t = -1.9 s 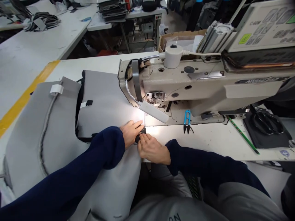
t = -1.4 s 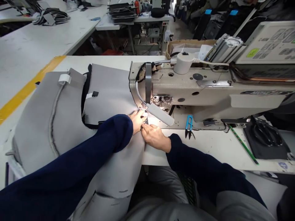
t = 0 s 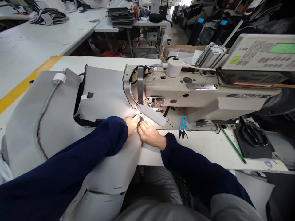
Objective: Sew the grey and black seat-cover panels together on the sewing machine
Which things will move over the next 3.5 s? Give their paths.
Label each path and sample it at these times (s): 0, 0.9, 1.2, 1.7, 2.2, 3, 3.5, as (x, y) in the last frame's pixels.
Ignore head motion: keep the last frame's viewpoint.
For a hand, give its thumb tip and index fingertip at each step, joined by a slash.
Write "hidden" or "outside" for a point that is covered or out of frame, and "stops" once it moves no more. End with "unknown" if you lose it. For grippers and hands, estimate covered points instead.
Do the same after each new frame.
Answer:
grey and black seat-cover panels: (83, 126) (85, 127) (89, 149) (84, 148) (91, 124) (94, 104) (91, 101)
left hand: (133, 126)/(138, 122) (139, 119)/(140, 117) (100, 136)/(98, 129) unknown
right hand: (140, 131)/(139, 128) (141, 127)/(137, 122) (146, 121)/(140, 122) (137, 187)/(133, 165) unknown

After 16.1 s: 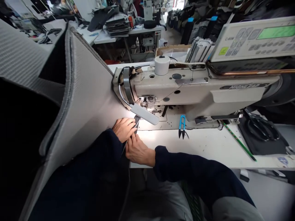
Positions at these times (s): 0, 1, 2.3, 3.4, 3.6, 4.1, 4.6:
grey and black seat-cover panels: (69, 117) (75, 117) (72, 124) (69, 113) (69, 111) (71, 108) (69, 111)
left hand: (134, 128)/(135, 125) (136, 128)/(136, 129) (134, 141)/(136, 141) (130, 137)/(134, 137) (131, 138)/(135, 140) (134, 129)/(136, 131) (131, 135)/(137, 135)
right hand: (128, 147)/(128, 143) (136, 149)/(132, 142) (130, 165)/(129, 158) (127, 189)/(122, 180) (125, 176)/(125, 174) (130, 151)/(132, 151) (132, 164)/(133, 162)

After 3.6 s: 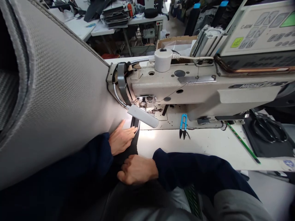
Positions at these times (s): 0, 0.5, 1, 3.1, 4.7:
grey and black seat-cover panels: (65, 110) (67, 108) (64, 111) (69, 107) (72, 116)
left hand: (130, 138)/(135, 140) (134, 129)/(135, 131) (131, 135)/(136, 134) (131, 124)/(130, 125) (135, 124)/(136, 123)
right hand: (124, 176)/(124, 174) (130, 151)/(131, 151) (132, 164)/(132, 162) (132, 135)/(132, 135) (141, 138)/(140, 134)

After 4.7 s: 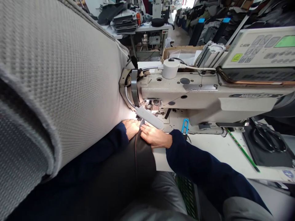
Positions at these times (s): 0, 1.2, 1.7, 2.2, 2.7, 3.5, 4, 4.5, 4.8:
grey and black seat-cover panels: (81, 114) (76, 110) (79, 111) (80, 117) (79, 119) (75, 134) (80, 129) (81, 127) (82, 127)
left hand: (138, 125)/(138, 124) (140, 139)/(135, 139) (136, 125)/(138, 122) (140, 126)/(140, 123) (137, 129)/(137, 129) (106, 168)/(118, 165) (145, 130)/(141, 123) unknown
right hand: (143, 139)/(142, 135) (134, 144)/(135, 143) (136, 138)/(134, 129) (143, 135)/(139, 131) (142, 140)/(137, 132) (134, 154)/(133, 147) (133, 157)/(133, 151) (137, 152)/(136, 147) (136, 150)/(135, 146)

